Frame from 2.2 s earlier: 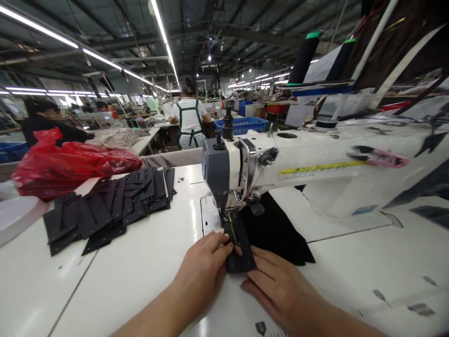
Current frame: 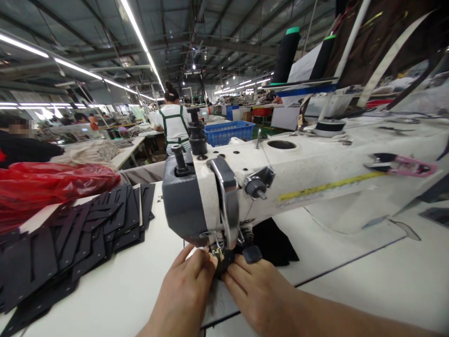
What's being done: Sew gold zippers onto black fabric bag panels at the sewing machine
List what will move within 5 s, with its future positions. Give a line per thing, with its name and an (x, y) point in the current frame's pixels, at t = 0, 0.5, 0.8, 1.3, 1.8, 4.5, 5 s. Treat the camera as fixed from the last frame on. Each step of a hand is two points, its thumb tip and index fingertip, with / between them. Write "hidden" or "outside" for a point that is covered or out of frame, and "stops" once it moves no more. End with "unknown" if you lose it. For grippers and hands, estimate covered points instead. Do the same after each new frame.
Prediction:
black fabric panel with gold zipper: (260, 243) (250, 245) (253, 242) (249, 241) (257, 236) (267, 293) (268, 275)
left hand: (212, 268)/(222, 265) (211, 277)/(221, 272) (212, 269)/(222, 263) (212, 268)/(217, 268) (213, 265)/(217, 269) outside outside
right hand: (231, 286)/(219, 283) (235, 282)/(219, 276) (232, 275)/(217, 269) (230, 277)/(226, 277) (235, 257)/(220, 266) unknown

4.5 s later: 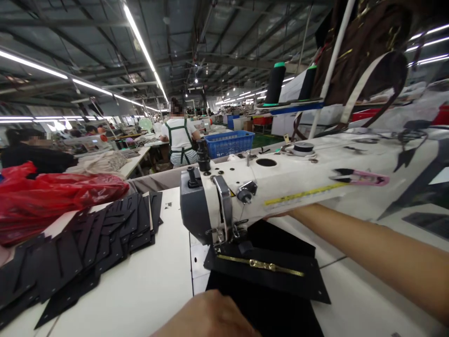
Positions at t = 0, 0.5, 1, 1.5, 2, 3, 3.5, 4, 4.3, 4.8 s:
black fabric panel with gold zipper: (263, 286) (265, 272) (273, 286) (271, 302) (271, 302) (266, 300) (269, 298) (264, 290) (265, 291) (267, 295)
left hand: outside outside/(313, 331) (219, 280)/(223, 271) (222, 273)/(223, 267) (221, 271)/(224, 266) (219, 270)/(223, 263) (216, 264)/(222, 260) (217, 262)/(219, 263) stops

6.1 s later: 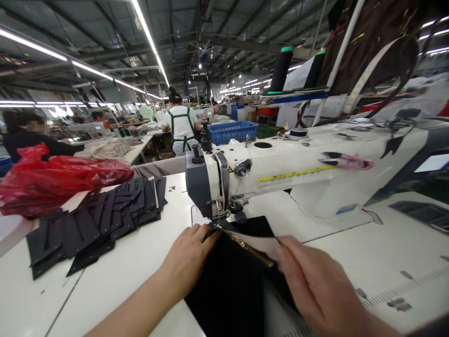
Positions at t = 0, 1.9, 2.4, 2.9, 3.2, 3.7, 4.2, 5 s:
black fabric panel with gold zipper: (239, 271) (246, 268) (252, 261) (255, 253) (244, 247) (244, 246) (248, 248) (255, 260)
left hand: (208, 246)/(222, 234) (207, 230)/(210, 236) (207, 232)/(210, 240) (220, 244)/(219, 251) (210, 239)/(212, 249) (216, 243)/(212, 251) (213, 245)/(213, 253) (215, 244)/(218, 249)
right hand: (282, 259)/(265, 256) (187, 298)/(195, 267) unknown

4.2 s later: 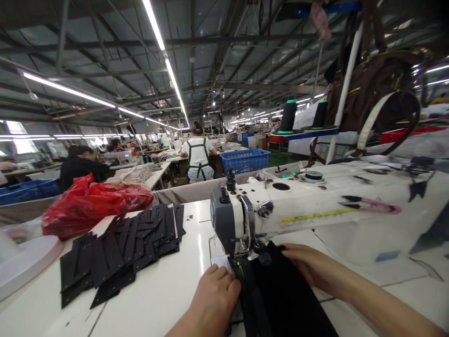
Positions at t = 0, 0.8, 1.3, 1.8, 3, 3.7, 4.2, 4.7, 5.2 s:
black fabric panel with gold zipper: (277, 295) (286, 312) (286, 321) (291, 328) (293, 317) (281, 282) (284, 300) (286, 306) (293, 302)
left hand: (238, 286)/(238, 296) (240, 285)/(243, 292) (242, 285)/(243, 294) (246, 290)/(243, 298) (252, 295)/(252, 300) (255, 270)/(252, 271) (259, 294)/(258, 290) (253, 286)/(255, 281) (264, 301)/(269, 292)
right hand: (281, 253)/(273, 254) (277, 250)/(274, 254) (285, 255)/(281, 260) (281, 252)/(289, 258) outside/(279, 326) (289, 282)/(286, 278) (311, 310)/(295, 307) (316, 323)/(297, 321) (298, 301)/(286, 291)

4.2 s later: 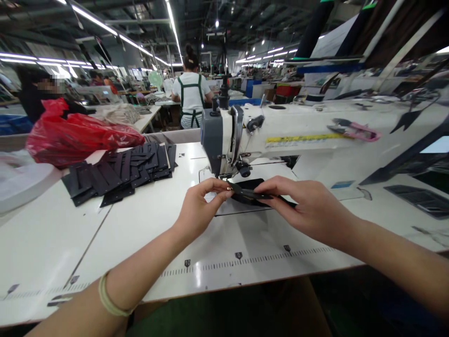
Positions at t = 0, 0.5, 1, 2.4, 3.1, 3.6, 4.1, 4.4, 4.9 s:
black fabric panel with gold zipper: (249, 194) (250, 199) (255, 192) (246, 215) (251, 213) (246, 214) (249, 214) (251, 216) (252, 219)
left hand: (231, 193)/(230, 191) (227, 192)/(230, 189) (233, 193)/(238, 190) (219, 201)/(225, 200) (217, 198)/(218, 205) (217, 199)/(218, 207) (216, 205)/(221, 210) (215, 200)/(220, 204) (219, 199)/(225, 197)
right hand: (267, 196)/(256, 195) (268, 202)/(255, 202) (260, 189)/(252, 184) (247, 235)/(238, 235) (255, 172)/(256, 178) (258, 186)/(254, 186) (256, 175)/(257, 180) (256, 175)/(251, 177) (233, 197)/(224, 189)

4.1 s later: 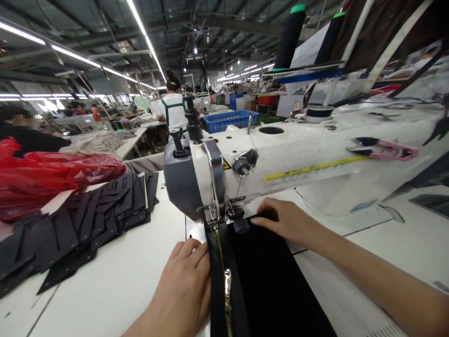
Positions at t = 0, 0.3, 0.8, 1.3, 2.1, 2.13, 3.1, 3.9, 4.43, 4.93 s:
black fabric panel with gold zipper: (258, 279) (262, 284) (265, 294) (267, 297) (265, 290) (265, 290) (269, 290) (264, 275) (268, 283) (266, 286)
left hand: (210, 270)/(218, 275) (207, 262)/(216, 265) (212, 259)/(221, 250) (213, 260)/(222, 251) (212, 257)/(221, 251) (213, 258)/(221, 251) (214, 255)/(223, 248) (215, 270)/(225, 261) (213, 275)/(228, 264) (211, 274)/(226, 267)
right hand: (257, 209)/(260, 215) (257, 212)/(252, 213) (232, 255)/(219, 238) (231, 255)/(219, 238) (231, 256)/(217, 239) (231, 256)/(217, 239) (230, 252)/(218, 239) (247, 315)/(230, 295) outside outside

